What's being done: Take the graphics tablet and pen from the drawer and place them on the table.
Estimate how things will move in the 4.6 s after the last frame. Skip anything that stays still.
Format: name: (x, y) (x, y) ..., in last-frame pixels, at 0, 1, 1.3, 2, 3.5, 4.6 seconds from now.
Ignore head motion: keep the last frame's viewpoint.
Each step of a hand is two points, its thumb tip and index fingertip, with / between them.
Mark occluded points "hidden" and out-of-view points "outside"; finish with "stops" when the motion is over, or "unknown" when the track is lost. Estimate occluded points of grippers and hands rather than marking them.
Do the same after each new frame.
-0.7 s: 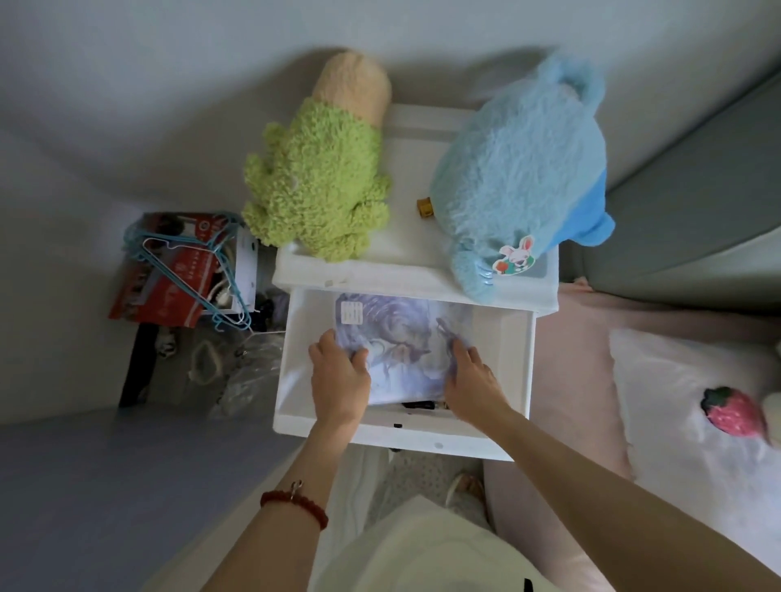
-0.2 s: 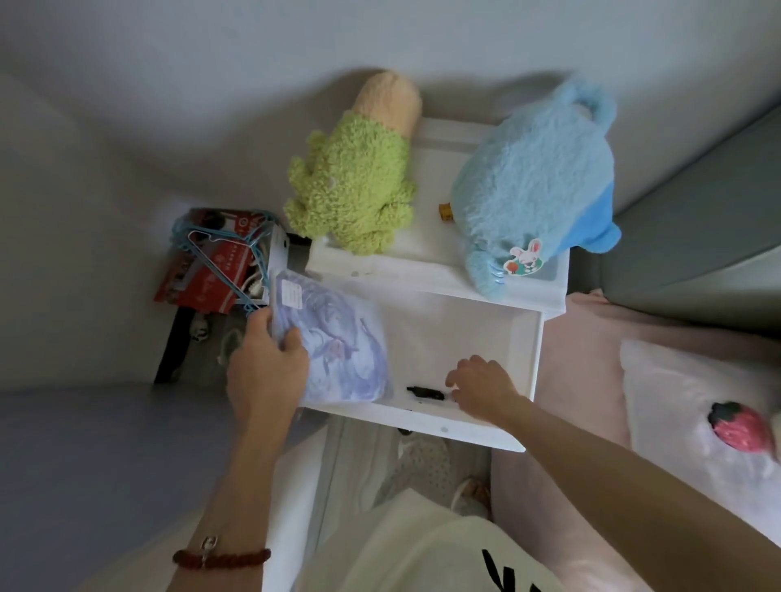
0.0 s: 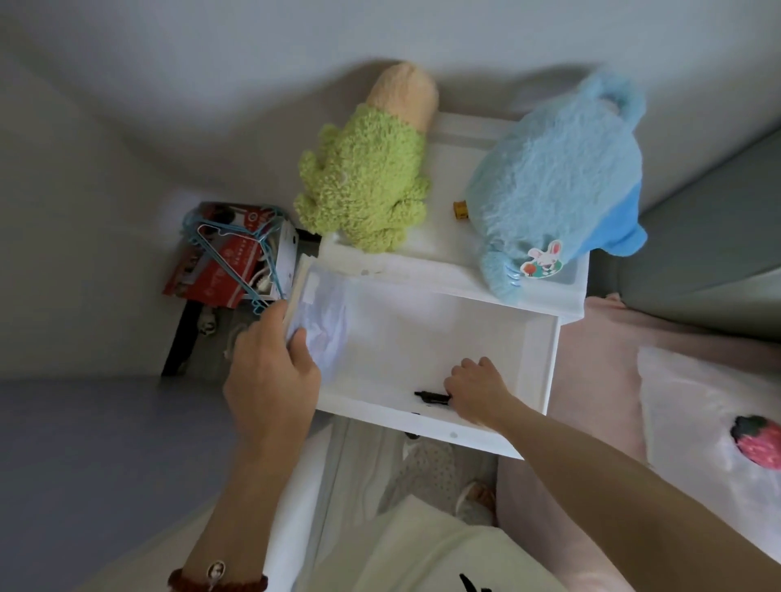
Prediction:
purple patterned graphics tablet: (317, 323) (315, 370) (285, 396) (281, 430) outside hidden
black pen: (442, 399) (457, 451) (469, 439) (522, 352) outside hidden
white plastic drawer: (425, 364) (430, 371) (426, 369) (436, 334) outside hidden
left hand: (294, 333)/(285, 308) (281, 406)/(271, 380) (246, 436)/(230, 412) (240, 477)/(228, 451) outside unknown
right hand: (457, 387)/(457, 386) (472, 467)/(447, 460) (461, 439)/(435, 430) (505, 351)/(469, 314) outside unknown

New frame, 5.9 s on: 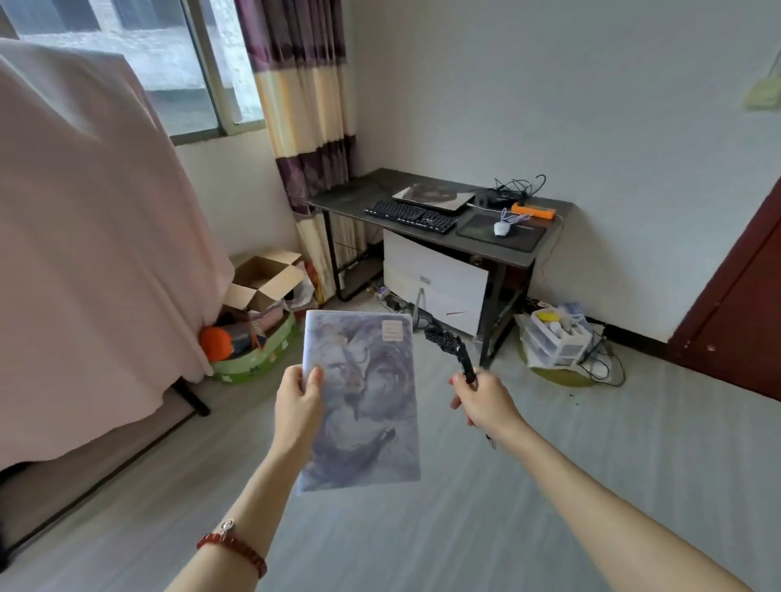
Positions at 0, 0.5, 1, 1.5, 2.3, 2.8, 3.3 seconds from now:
purple patterned graphics tablet: (360, 399) (346, 260) (343, 162) (322, 186) (338, 196) (338, 201) (334, 201)
black pen: (473, 385) (379, 224) (360, 168) (364, 186) (380, 192) (360, 195) (345, 204)
thin black keyboard cable: hidden (351, 197) (351, 197) (356, 193) (373, 194) (361, 191) (361, 191)
left hand: (315, 366)/(318, 380) (344, 234)/(345, 237) (334, 164)/(338, 186) (313, 179)/(315, 180) (333, 190)/(334, 191) (332, 195)/(329, 196) (329, 198)/(331, 195)
right hand: (455, 373)/(450, 383) (364, 224)/(364, 218) (356, 169)/(357, 168) (357, 185)/(357, 187) (377, 191)/(380, 192) (359, 193)/(363, 195) (347, 199)/(356, 200)

